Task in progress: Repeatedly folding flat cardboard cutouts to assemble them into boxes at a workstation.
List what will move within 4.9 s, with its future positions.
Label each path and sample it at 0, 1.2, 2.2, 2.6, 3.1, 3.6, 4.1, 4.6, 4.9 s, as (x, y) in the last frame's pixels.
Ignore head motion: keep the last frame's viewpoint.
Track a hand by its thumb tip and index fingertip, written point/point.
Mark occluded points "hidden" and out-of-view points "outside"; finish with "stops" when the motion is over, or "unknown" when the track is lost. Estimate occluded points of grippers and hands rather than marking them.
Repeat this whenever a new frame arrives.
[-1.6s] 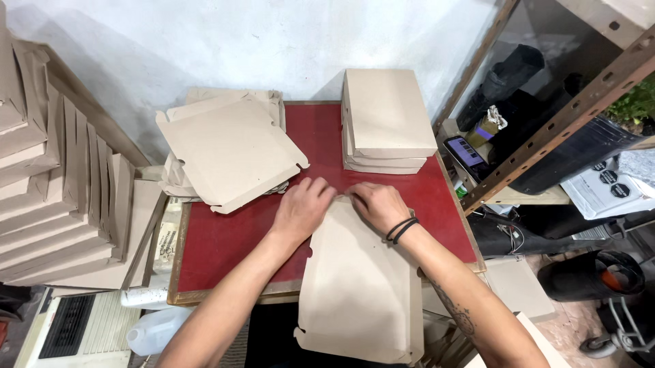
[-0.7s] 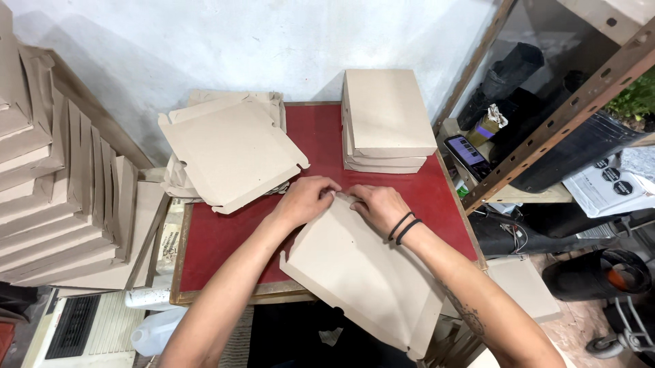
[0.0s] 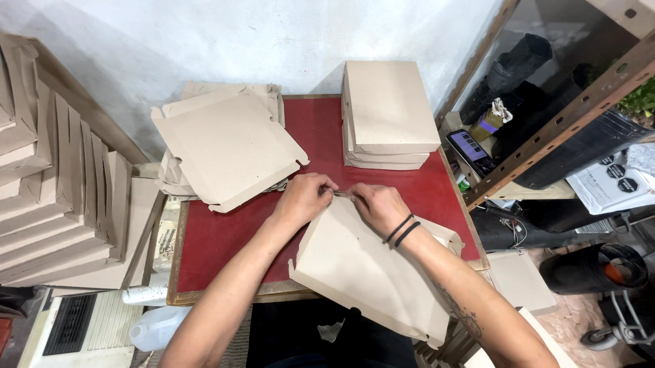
brown cardboard box half with a small dark speck: (370, 268) (368, 254) (337, 262) (334, 255) (320, 271) (281, 201) (240, 152) (247, 150) (252, 149)
left hand: (330, 192)/(335, 191) (319, 227)/(320, 224) (344, 244)/(341, 217) (328, 221)/(325, 206) (288, 230)/(282, 215) (225, 184)/(223, 174) (264, 203)/(263, 180) (312, 188)/(310, 169) (363, 164)/(354, 140)
right hand: (354, 198)/(353, 195) (360, 202)/(359, 185) (366, 216)/(374, 189) (384, 219)/(386, 203) (387, 217)/(391, 197) (347, 241)/(348, 210) (304, 167)/(309, 154) (420, 143)/(431, 125) (427, 148)/(437, 132)

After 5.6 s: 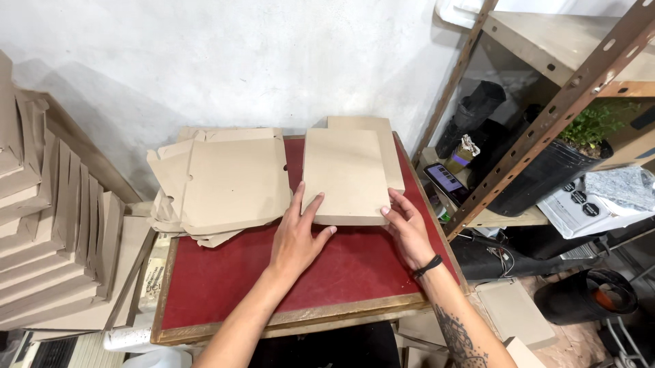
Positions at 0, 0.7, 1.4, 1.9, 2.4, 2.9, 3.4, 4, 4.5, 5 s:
brown cardboard box lid: (345, 174) (328, 193) (322, 195) (328, 193) (315, 190) (315, 194) (291, 196) (296, 216) (318, 270) (252, 196)
brown cardboard box base tray: hidden hidden hidden hidden hidden (344, 196) (348, 197) (376, 163) (340, 162) (348, 162)
left hand: (333, 231)/(321, 197) (336, 268)/(322, 233) (317, 247)/(326, 223) (323, 246)/(331, 219) (324, 243)/(324, 220) (323, 246)/(317, 224) (296, 240)/(277, 224) (269, 251)/(257, 224) (277, 313)/(266, 279) (195, 249)/(187, 222)
right hand: (381, 210)/(390, 190) (335, 243)/(343, 210) (332, 245)/(331, 215) (334, 248)/(337, 213) (344, 238)/(346, 212) (353, 237)/(361, 212) (383, 218)/(400, 210) (426, 199)/(437, 197) (404, 203)/(413, 200) (408, 209)/(416, 203)

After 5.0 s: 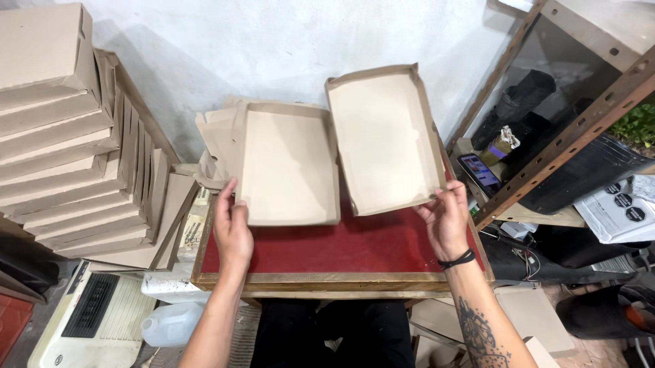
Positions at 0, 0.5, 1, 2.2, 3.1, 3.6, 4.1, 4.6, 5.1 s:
brown cardboard box lid: (289, 165) (262, 154) stops
brown cardboard box base tray: (384, 140) (350, 181) (392, 260) (379, 267) (382, 257) (359, 276) (353, 284) (359, 282) (388, 277)
left hand: (239, 203)/(233, 178) (310, 205)/(286, 172) (345, 272)/(326, 241) (347, 198)/(349, 199) (325, 214)/(335, 206) (358, 219)/(366, 199) (355, 202)/(357, 202) (351, 215)/(357, 212) (337, 242)/(332, 244)
right hand: (440, 191)/(449, 186) (406, 221)/(413, 219) (407, 217)/(400, 204) (366, 206)/(364, 204) (395, 223)/(397, 202) (391, 214)/(391, 202) (373, 211)/(370, 207) (370, 207)/(374, 201) (393, 212)/(393, 201)

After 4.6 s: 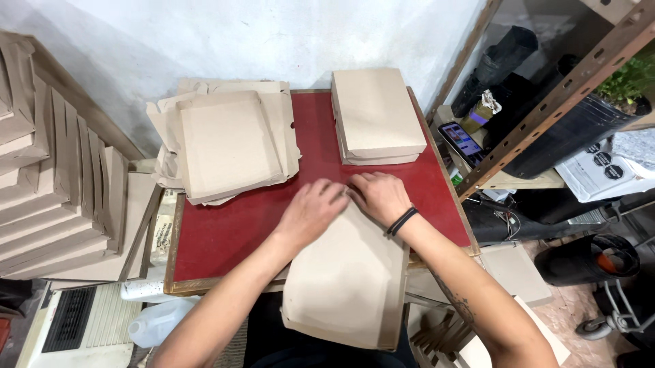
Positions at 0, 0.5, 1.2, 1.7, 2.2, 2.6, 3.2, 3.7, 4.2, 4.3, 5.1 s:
brown cardboard box lid: (229, 144) (229, 144) (229, 144) (229, 144) (229, 144) (229, 144) (229, 144) (229, 144) (229, 144) (229, 144) (275, 151)
brown cardboard box base tray: (346, 271) (375, 262) (366, 258) (360, 241) (350, 244) (340, 237) (341, 241) (345, 246) (313, 221) (308, 204) (382, 242)
left hand: (332, 202)/(338, 198) (320, 232)/(315, 234) (324, 189)/(327, 187) (308, 209)/(309, 208) (355, 248)/(358, 225) (343, 245)/(344, 224) (353, 271)/(349, 229) (307, 218)/(304, 198) (258, 217)/(255, 205) (247, 205)/(243, 192) (273, 226)/(281, 215)
right hand: (351, 192)/(355, 185) (376, 195)/(374, 183) (355, 193)/(353, 188) (387, 208)/(385, 181) (391, 193)/(397, 179) (409, 203)/(405, 192) (399, 220)/(399, 198) (410, 217)/(417, 197) (368, 226)/(380, 186) (366, 215)/(369, 186) (413, 205)/(420, 187)

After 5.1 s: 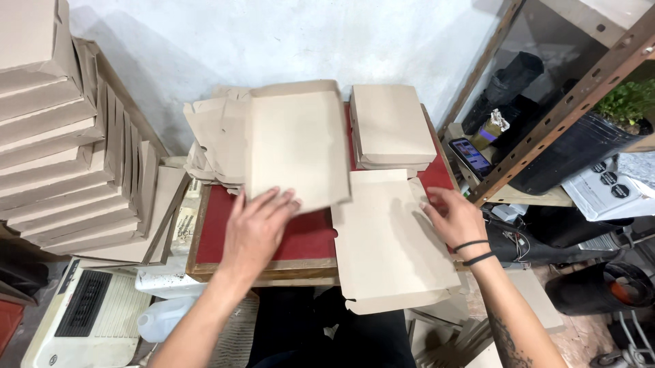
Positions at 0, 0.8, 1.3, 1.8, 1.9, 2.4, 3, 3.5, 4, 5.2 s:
brown cardboard box lid: (297, 148) (389, 250) (387, 255) (387, 254) (387, 254) (381, 253) (378, 263) (385, 257) (392, 256) (368, 251)
brown cardboard box base tray: (391, 243) (416, 269) stops
left hand: (291, 215)/(299, 207) (375, 316)/(369, 296) (345, 186)/(351, 183) (346, 183)/(352, 180) (346, 184)/(352, 180) (331, 190)/(341, 179) (345, 206)/(359, 186) (360, 180)/(362, 182) (363, 182)/(362, 187) (332, 215)/(327, 212)
right hand: (422, 208)/(429, 192) (395, 194)/(393, 184) (370, 188)/(364, 184) (369, 190)/(362, 186) (369, 190)/(362, 187) (372, 187)/(365, 178) (397, 200)/(394, 194) (380, 191)/(378, 188) (375, 194)/(374, 193) (431, 225)/(440, 216)

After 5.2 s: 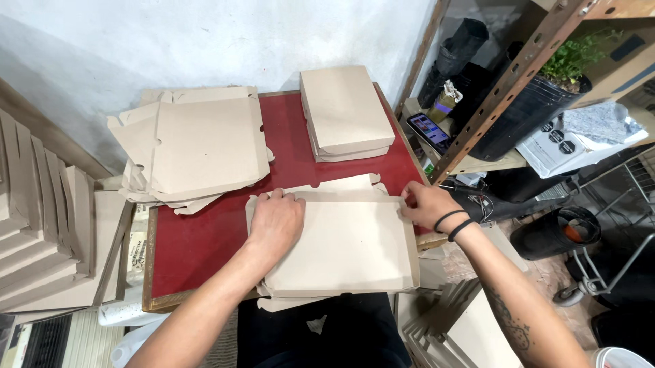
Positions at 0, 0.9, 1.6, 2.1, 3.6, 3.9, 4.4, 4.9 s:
brown cardboard box lid: (340, 245) (314, 264) (319, 269) (321, 270) (320, 269) (324, 271) (327, 257) (350, 265)
left hand: (298, 215)/(292, 213) (314, 188)/(318, 184) (326, 181)/(332, 178) (326, 180)/(331, 177) (325, 183)/(328, 184) (313, 184)/(316, 183) (278, 192)/(287, 183) (321, 193)/(328, 181)
right hand: (398, 210)/(405, 199) (346, 188)/(340, 183) (342, 190)/(338, 188) (344, 187)/(342, 185) (339, 191)/(340, 189) (341, 189)/(340, 187) (371, 203)/(377, 181) (346, 193)/(341, 184)

